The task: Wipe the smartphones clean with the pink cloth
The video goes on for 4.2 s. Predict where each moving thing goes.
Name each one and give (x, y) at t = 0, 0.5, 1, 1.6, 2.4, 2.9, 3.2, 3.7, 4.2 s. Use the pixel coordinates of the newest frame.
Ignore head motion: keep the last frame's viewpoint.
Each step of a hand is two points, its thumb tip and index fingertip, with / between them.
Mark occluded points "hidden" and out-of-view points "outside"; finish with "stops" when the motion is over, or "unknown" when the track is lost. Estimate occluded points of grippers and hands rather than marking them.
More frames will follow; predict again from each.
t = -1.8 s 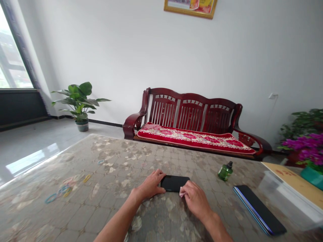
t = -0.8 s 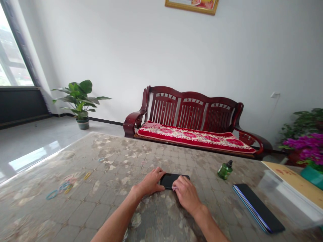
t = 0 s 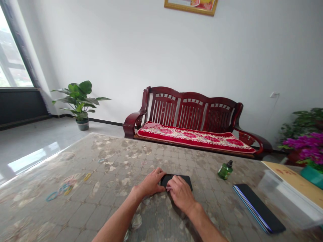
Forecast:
small pink cloth: (169, 188) (192, 184) (188, 173) (184, 194) (181, 175) (182, 172) (178, 174) (186, 176) (182, 173)
left hand: (164, 189)/(167, 177) (161, 190)/(167, 177) (161, 190)/(167, 178) (175, 190)/(173, 175) (180, 195)/(173, 176) (175, 201)/(175, 181) (172, 205)/(175, 183) (168, 209)/(176, 186) (165, 186)/(168, 184)
right hand: (173, 187)/(170, 190) (192, 185)/(190, 186) (188, 174)/(187, 176) (184, 193)/(182, 196) (183, 174)/(180, 177) (182, 172)/(180, 174) (179, 173)/(177, 175) (186, 176)/(184, 178) (181, 173)/(178, 175)

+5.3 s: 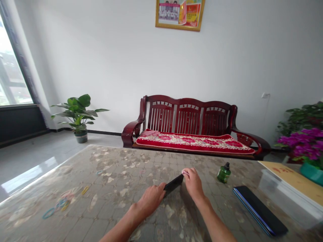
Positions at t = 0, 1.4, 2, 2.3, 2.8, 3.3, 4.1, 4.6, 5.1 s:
dark blue smartphone: (173, 184) (176, 195) (177, 197) (179, 196) stops
small pink cloth: (185, 173) (177, 183) (176, 188) (177, 183) (180, 190) (179, 188) (174, 184) (173, 186) (178, 189)
left hand: (162, 192)/(164, 190) (169, 219)/(173, 194) (174, 222)/(177, 201) (175, 217)/(177, 198) (176, 219)/(179, 200) stops
right hand: (185, 172)/(182, 173) (178, 183)/(176, 184) (177, 188)/(175, 190) (179, 183)/(175, 185) (183, 190)/(178, 193) (182, 188)/(177, 191) (178, 182)/(174, 186) (175, 183)/(173, 188) (180, 187)/(177, 191)

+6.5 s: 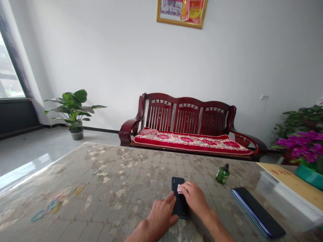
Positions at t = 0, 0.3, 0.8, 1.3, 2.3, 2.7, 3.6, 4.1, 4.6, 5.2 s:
small pink cloth: (181, 189) (182, 189) (185, 184) (182, 192) (180, 183) (177, 189) (174, 179) (181, 180) (181, 187) (178, 191)
right hand: (183, 187)/(179, 191) (183, 186)/(180, 187) (186, 185)/(183, 186) (186, 194)/(179, 195) (184, 184)/(178, 187) (180, 189)/(176, 193) (176, 181)/(173, 186) (184, 182)/(179, 184) (185, 187)/(180, 191) (180, 190)/(176, 195)

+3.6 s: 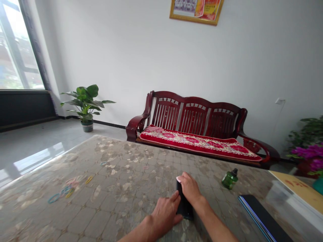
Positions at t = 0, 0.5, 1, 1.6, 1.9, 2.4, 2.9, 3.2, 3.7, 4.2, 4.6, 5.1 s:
small pink cloth: (179, 179) (186, 180) (186, 188) (182, 191) (181, 183) (180, 181) (180, 183) (180, 193) (184, 194) (188, 193) (187, 183) (185, 185)
right hand: (181, 181)/(178, 185) (189, 182)/(184, 184) (190, 188)/(184, 191) (185, 190)/(181, 195) (183, 184)/(180, 189) (182, 183)/(179, 188) (183, 184)/(179, 188) (184, 193)/(180, 198) (188, 194)/(183, 199) (192, 194)/(187, 198) (190, 185)/(185, 188) (189, 186)/(182, 188)

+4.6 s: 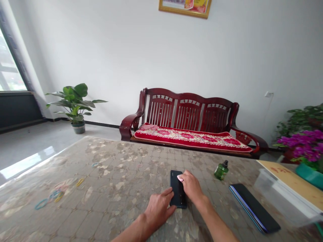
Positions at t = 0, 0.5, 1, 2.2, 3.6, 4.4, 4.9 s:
small pink cloth: (180, 177) (178, 179) (175, 184) (172, 184) (182, 181) (188, 178) (189, 179)
left hand: (172, 208)/(175, 197) (172, 208)/(175, 197) (173, 208)/(176, 198) (174, 209)/(173, 203) (168, 207)/(174, 199) (169, 188)/(180, 178) (168, 194)/(165, 180)
right hand: (184, 179)/(178, 182) (182, 180)/(176, 182) (178, 184)/(174, 189) (175, 184)/(170, 188) (186, 184)/(180, 181) (190, 180)/(186, 177) (191, 181)/(188, 178)

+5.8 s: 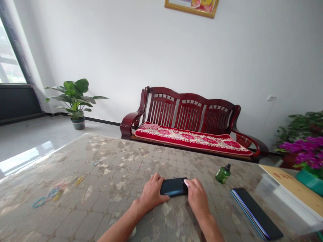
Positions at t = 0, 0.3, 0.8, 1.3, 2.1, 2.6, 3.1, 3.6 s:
small pink cloth: (186, 182) (179, 186) (177, 178) (176, 177) (179, 186) (179, 191) (177, 193) (183, 187)
right hand: (189, 184)/(183, 183) (183, 187)/(177, 188) (180, 180)/(175, 184) (179, 178)/(174, 182) (183, 188)/(177, 189) (184, 192)/(177, 192) (183, 195)/(175, 195) (188, 188)/(181, 187)

